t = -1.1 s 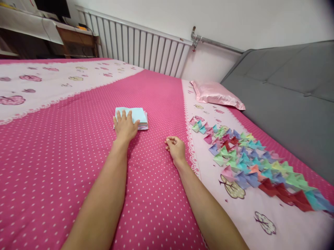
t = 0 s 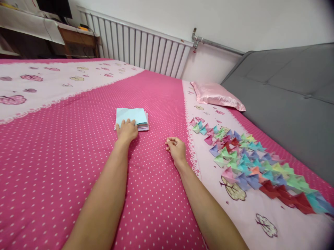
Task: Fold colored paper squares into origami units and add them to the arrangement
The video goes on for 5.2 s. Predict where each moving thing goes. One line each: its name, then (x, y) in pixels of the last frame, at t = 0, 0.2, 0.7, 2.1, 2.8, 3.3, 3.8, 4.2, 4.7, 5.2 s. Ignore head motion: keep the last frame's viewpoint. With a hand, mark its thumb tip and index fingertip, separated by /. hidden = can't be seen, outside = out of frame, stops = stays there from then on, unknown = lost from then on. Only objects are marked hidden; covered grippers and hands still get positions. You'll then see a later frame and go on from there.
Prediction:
light blue paper square: (131, 116) (131, 116) (130, 116) (180, 146) (176, 147) (180, 146) (177, 149) (177, 150) stops
left hand: (136, 125)/(137, 124) (135, 125)/(137, 124) (134, 123)/(135, 123) (175, 152)/(177, 139) (172, 147)/(165, 136) (170, 137)/(168, 128) (186, 158)/(184, 146) (174, 145)/(165, 136) (161, 146)/(161, 145) (161, 132)/(161, 126)
right hand: (168, 140)/(167, 139) (168, 140)/(167, 140) (167, 140)/(167, 140) (168, 139)/(168, 132) (182, 148)/(188, 140) (193, 148)/(198, 140) (192, 155)/(197, 143) (187, 148)/(188, 138) (193, 146)/(190, 139) unknown

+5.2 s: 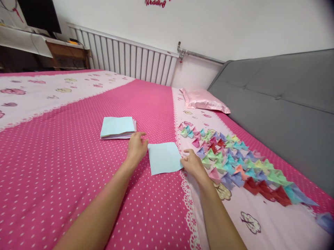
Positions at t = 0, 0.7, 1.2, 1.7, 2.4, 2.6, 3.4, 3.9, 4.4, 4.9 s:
light blue paper square: (165, 158) (166, 158) (164, 160) (163, 160) (164, 157) (165, 151) (168, 146) (170, 141) (171, 141) (171, 149)
left hand: (146, 139)/(147, 134) (165, 162)/(167, 149) (161, 159)/(161, 148) (154, 152)/(150, 143) (155, 152)/(152, 138) (155, 148)/(155, 135) (162, 151)/(164, 139) (160, 146)/(161, 138) (159, 143)/(161, 141) (161, 139)/(160, 141)

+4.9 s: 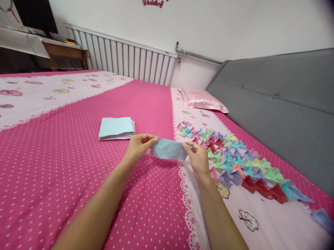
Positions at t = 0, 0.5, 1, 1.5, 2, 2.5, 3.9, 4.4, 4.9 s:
light blue paper square: (169, 149) (168, 160) (168, 167) (169, 166) (167, 159) (175, 153) (169, 153) (175, 148) (177, 160)
left hand: (159, 140)/(159, 141) (166, 154)/(165, 152) (169, 160)/(160, 169) (170, 160)/(161, 169) (168, 152)/(163, 162) (169, 156)/(170, 155) (171, 148)/(168, 147) (170, 144)/(172, 154) (173, 153)/(168, 166)
right hand: (184, 144)/(183, 143) (180, 148)/(178, 148) (174, 156)/(174, 149) (177, 154)/(177, 155) (181, 151)/(179, 142) (183, 147)/(181, 146) (175, 148)/(171, 147) (184, 142)/(179, 144) (178, 149)/(176, 155)

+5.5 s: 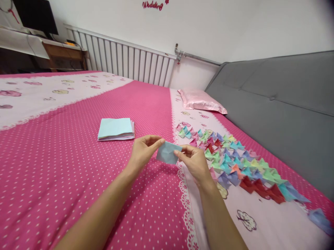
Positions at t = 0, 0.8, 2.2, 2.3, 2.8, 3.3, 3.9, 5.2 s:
light blue paper square: (169, 153) (164, 136) (162, 138) (160, 136) (159, 138) (163, 141) (165, 138) (166, 137)
left hand: (165, 139)/(162, 140) (173, 143)/(160, 123) (160, 137)/(159, 128) (161, 136)/(162, 131) (158, 138)/(163, 135) (163, 142)/(169, 140) (173, 150)/(179, 145) (171, 143)/(176, 145)
right hand: (176, 151)/(175, 150) (168, 150)/(172, 147) (176, 147)/(173, 140) (172, 150)/(172, 139) (177, 156)/(169, 142) (174, 155)/(171, 148) (177, 148)/(176, 147) (172, 151)/(175, 148)

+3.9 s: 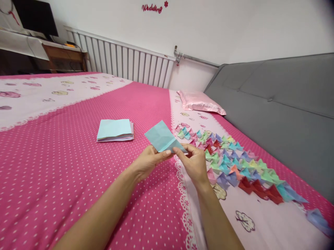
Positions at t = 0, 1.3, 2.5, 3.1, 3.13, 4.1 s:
light blue paper square: (164, 139) (165, 138) (166, 136) (164, 133) (165, 134) (173, 142)
left hand: (172, 151)/(177, 146) (169, 144)/(174, 146) (162, 140)/(164, 144) (159, 138)/(160, 141) (159, 138)/(160, 141) (160, 141)/(166, 139)
right hand: (176, 148)/(174, 148) (171, 152)/(174, 149) (172, 154)/(174, 148) (176, 151)/(179, 144) (177, 151)/(180, 143) (178, 153)/(173, 146)

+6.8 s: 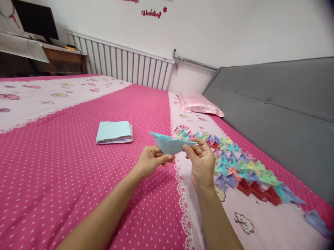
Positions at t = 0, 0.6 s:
right hand: (183, 146)/(190, 141) (180, 148)/(181, 153)

